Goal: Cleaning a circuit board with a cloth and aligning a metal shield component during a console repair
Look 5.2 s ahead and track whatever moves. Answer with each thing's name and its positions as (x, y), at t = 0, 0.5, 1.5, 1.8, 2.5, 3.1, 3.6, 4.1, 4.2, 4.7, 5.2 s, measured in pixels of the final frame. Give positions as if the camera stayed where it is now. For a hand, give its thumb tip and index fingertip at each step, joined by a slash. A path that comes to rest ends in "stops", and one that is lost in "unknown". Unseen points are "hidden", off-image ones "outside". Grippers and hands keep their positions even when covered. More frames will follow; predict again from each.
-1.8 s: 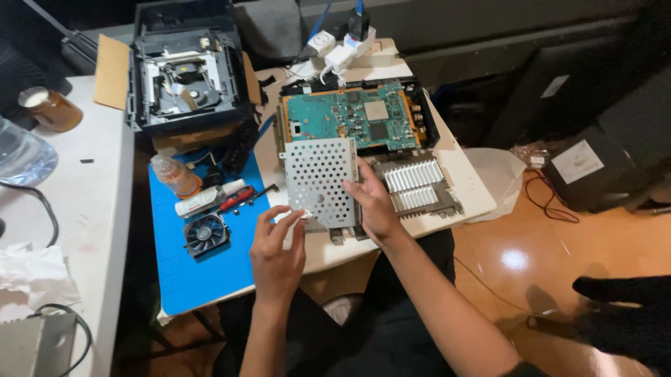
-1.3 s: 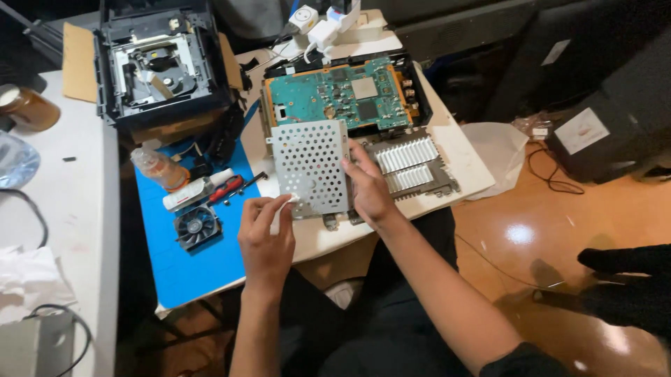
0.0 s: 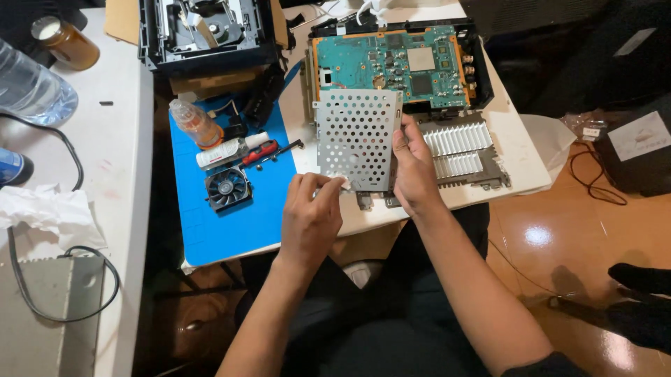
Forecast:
perforated silver metal shield: (358, 140) (356, 142) (370, 138) (382, 136) (380, 141) (375, 140) (367, 139) (360, 141) stops
small white cleaning wad: (341, 183) (336, 115) (356, 95) (371, 93) (378, 92) (384, 108) (361, 103) (349, 103) (346, 94) (340, 86) (333, 121)
left hand: (334, 185)/(341, 183) (326, 117)/(332, 113) (353, 91)/(353, 93) (366, 90)/(369, 91) (383, 98)/(387, 97) (374, 110)/(381, 109) (354, 110)/(364, 105) (344, 109)/(350, 106) (341, 103)/(347, 100) (333, 93)/(338, 93) (329, 125)/(333, 121)

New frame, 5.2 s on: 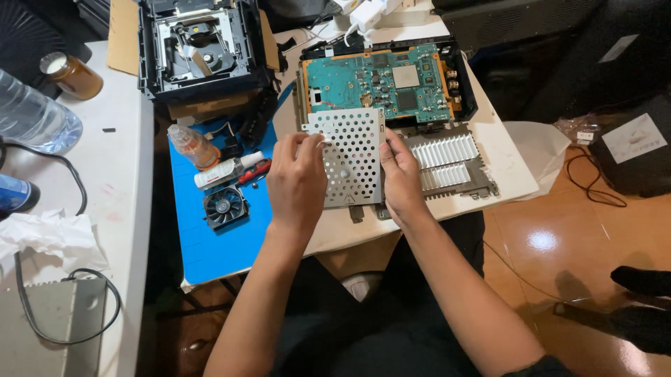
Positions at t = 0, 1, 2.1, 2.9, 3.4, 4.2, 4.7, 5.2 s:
small white cleaning wad: (321, 141) (349, 131) (377, 142) (350, 139) (335, 141) (312, 154) (330, 157) (339, 155)
left hand: (317, 145)/(320, 141) (340, 132)/(345, 131) (369, 146)/(374, 141) (346, 141)/(350, 135) (332, 144)/(335, 139) (306, 154)/(310, 153) (322, 157)/(327, 155) (330, 153)/(337, 155)

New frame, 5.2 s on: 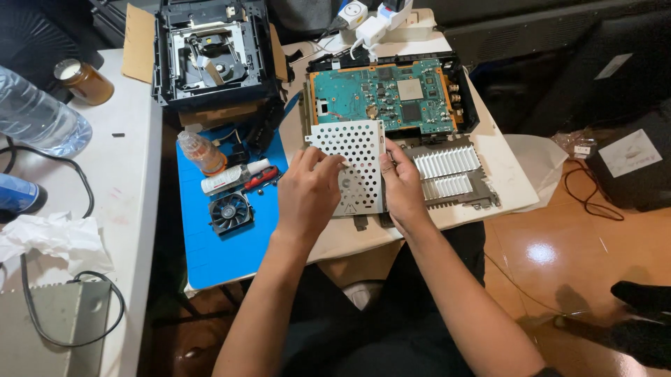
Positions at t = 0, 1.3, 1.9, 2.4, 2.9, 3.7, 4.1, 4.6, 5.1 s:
small white cleaning wad: (344, 163) (374, 169) (364, 174) (355, 172) (342, 181) (320, 188) (339, 186) (364, 184) (373, 204)
left hand: (335, 162)/(342, 163) (365, 170)/(373, 167) (359, 174)/(363, 170) (348, 174)/(352, 170) (335, 179)/(343, 177) (312, 186)/(318, 185) (332, 187)/(340, 184) (356, 184)/(363, 180) (366, 200)/(373, 201)

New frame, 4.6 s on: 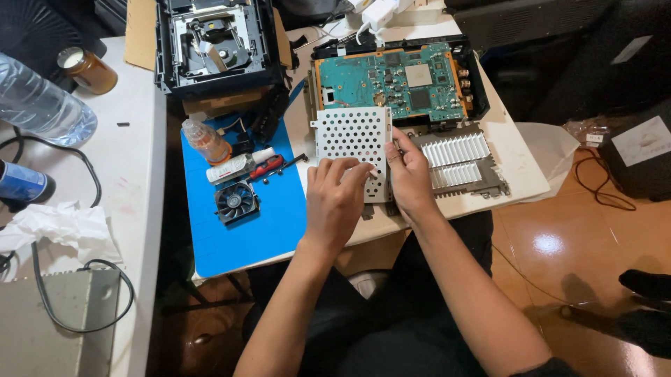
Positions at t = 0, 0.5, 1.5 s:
small white cleaning wad: (372, 172) (381, 192) (315, 175)
left hand: (364, 172)/(371, 168) (374, 188)/(381, 190) (313, 180)/(315, 173)

